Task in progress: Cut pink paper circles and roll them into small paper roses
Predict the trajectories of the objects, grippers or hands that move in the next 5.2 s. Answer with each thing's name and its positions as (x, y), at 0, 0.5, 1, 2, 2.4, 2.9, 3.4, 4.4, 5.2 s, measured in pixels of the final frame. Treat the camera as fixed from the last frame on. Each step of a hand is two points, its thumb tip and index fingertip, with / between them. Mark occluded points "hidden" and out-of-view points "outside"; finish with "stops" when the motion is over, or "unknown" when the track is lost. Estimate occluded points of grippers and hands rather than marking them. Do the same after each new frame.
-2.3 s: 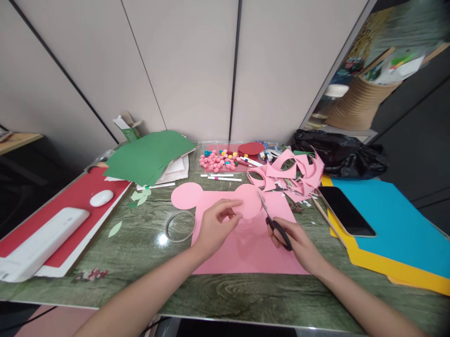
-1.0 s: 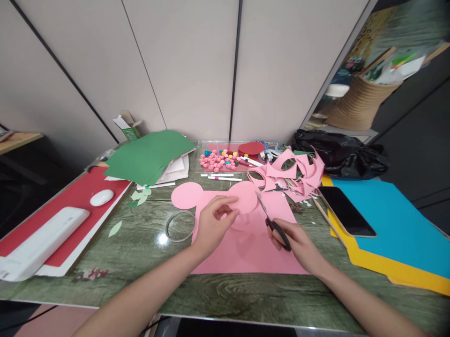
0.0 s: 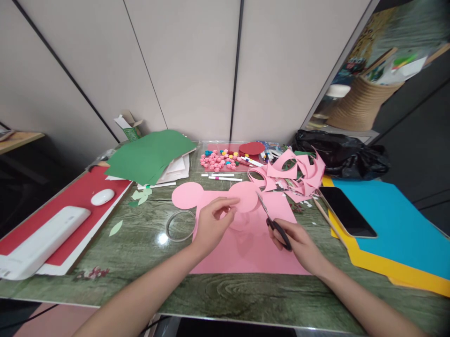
left hand: (236, 210)/(240, 201) (238, 212)/(241, 202) (236, 212)/(240, 201) (231, 203)/(231, 195) (235, 208)/(236, 199) stops

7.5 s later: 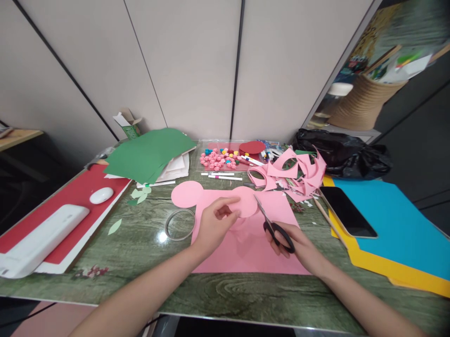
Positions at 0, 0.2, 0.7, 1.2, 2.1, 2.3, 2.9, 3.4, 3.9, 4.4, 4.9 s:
right hand: (270, 229)/(269, 242) (270, 229)/(270, 242) (271, 229)/(276, 245) (272, 230)/(278, 245) (271, 230)/(275, 244) (272, 230)/(278, 245) (270, 230)/(274, 244) (270, 230)/(273, 244) (270, 230)/(277, 245) (271, 231)/(275, 245) (272, 230)/(279, 245)

